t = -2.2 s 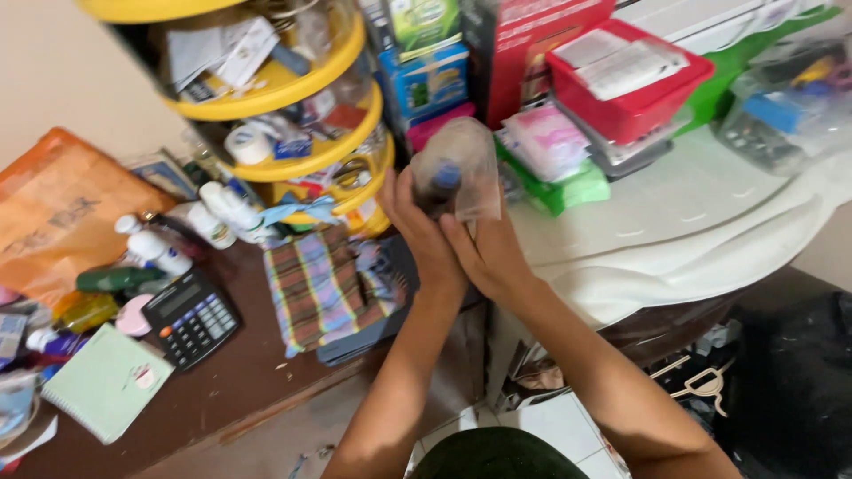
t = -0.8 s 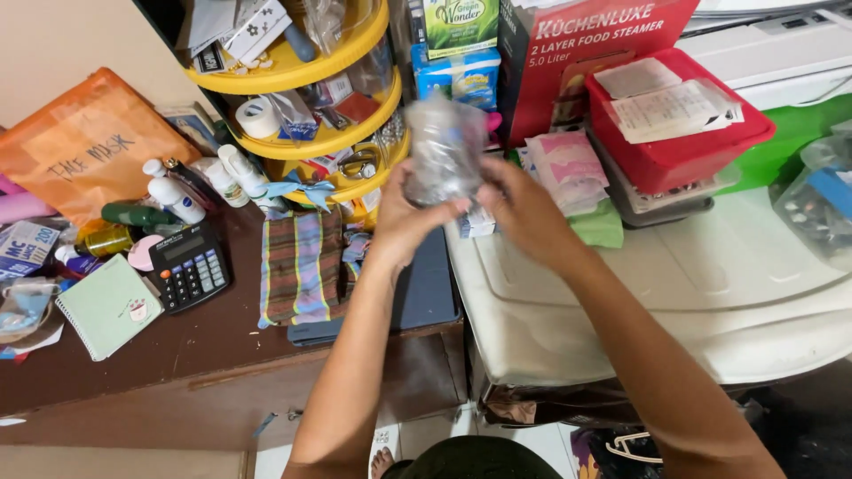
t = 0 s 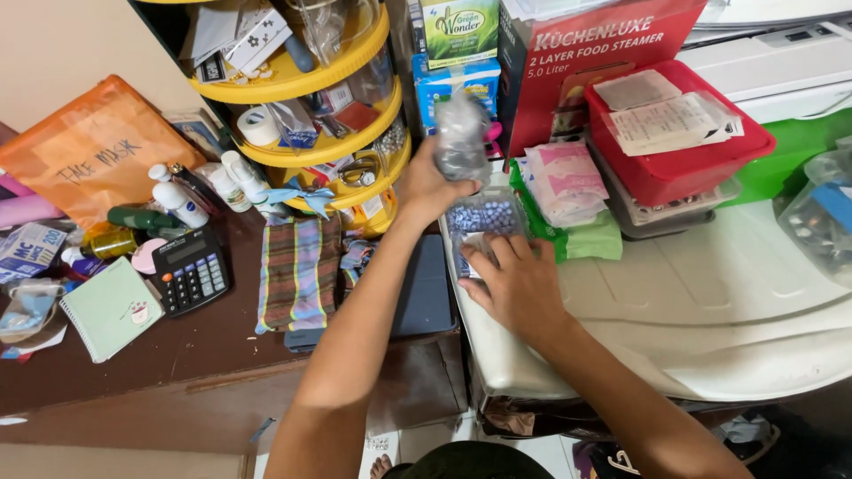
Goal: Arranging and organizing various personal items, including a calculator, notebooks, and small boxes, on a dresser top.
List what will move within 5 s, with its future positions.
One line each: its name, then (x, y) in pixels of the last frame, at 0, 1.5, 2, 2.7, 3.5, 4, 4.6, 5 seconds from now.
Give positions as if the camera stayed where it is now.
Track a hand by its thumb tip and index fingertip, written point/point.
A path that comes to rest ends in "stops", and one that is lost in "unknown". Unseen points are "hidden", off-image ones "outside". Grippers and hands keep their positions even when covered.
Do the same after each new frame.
bottle wrapped in clear plastic: (461, 137) (487, 157) stops
plaid cloth: (304, 273) (304, 273) (304, 273) (304, 273) (302, 270) (205, 261) (52, 301) (153, 241)
light green spiral notebook: (112, 309) (112, 309) (112, 309) (112, 309) (112, 309) (112, 309) (134, 341) (82, 274)
left hand: (483, 188)/(453, 146) (456, 199)/(453, 177) (458, 191)/(447, 175) (368, 238)/(370, 234) (141, 296)/(137, 282) (50, 315)/(42, 304) (112, 305)/(88, 297) (47, 287)/(42, 276)
right hand: (464, 278)/(467, 250) (481, 269)/(487, 253) (488, 259)/(492, 242) (494, 250)/(485, 248) (279, 296)/(314, 254) (224, 283)/(209, 253) (110, 326)/(59, 301) (150, 247)/(193, 223)

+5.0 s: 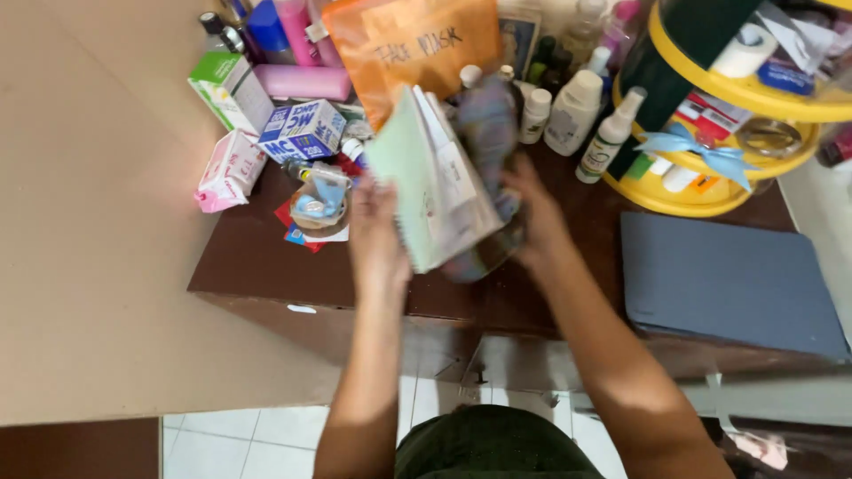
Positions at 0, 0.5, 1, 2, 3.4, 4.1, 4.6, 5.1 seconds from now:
plaid cloth: (489, 160) (728, 207) (715, 238) (809, 298) (557, 253) stops
light green spiral notebook: (423, 180) (488, 183) (605, 218) (706, 268) (404, 172) (412, 164) (452, 171) (712, 252)
black calculator: (497, 200) (497, 200) (497, 200) (497, 200) (487, 210) (561, 197) (579, 212) outside
dark blue flat laptop: (726, 286) (726, 286) (726, 286) (669, 280) (407, 183) (416, 174) (448, 173) (706, 260)
left hand: (392, 186)/(376, 170) (450, 174)/(447, 165) (572, 180)/(564, 186) (682, 242)/(601, 207) (365, 181)/(325, 178) (372, 182)/(329, 175) (419, 180)/(352, 177) (669, 262)/(642, 231)
right hand: (500, 167)/(514, 148) (747, 227)/(763, 179) (727, 263)/(729, 215) (809, 324)/(847, 292) (472, 232)/(508, 186) (578, 245)/(601, 178) (618, 226)/(620, 197) outside

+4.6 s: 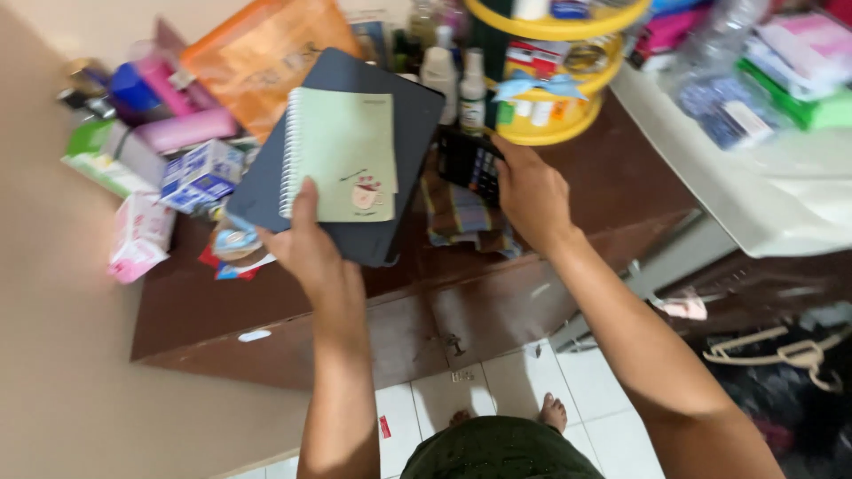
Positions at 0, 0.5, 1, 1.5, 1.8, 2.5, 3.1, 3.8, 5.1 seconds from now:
light green spiral notebook: (341, 156) (561, 152) outside outside outside outside outside outside hidden
black calculator: (471, 164) (794, 135) outside outside outside outside outside outside hidden
dark blue flat laptop: (339, 160) (632, 155) outside outside outside outside outside outside outside
left hand: (310, 168)/(255, 190) (530, 167)/(508, 153) outside/(831, 158) outside/(831, 126) outside outside outside outside (622, 147)/(602, 135)
right hand: (501, 162)/(495, 138) outside outside outside outside outside outside outside (674, 144)/(676, 115)

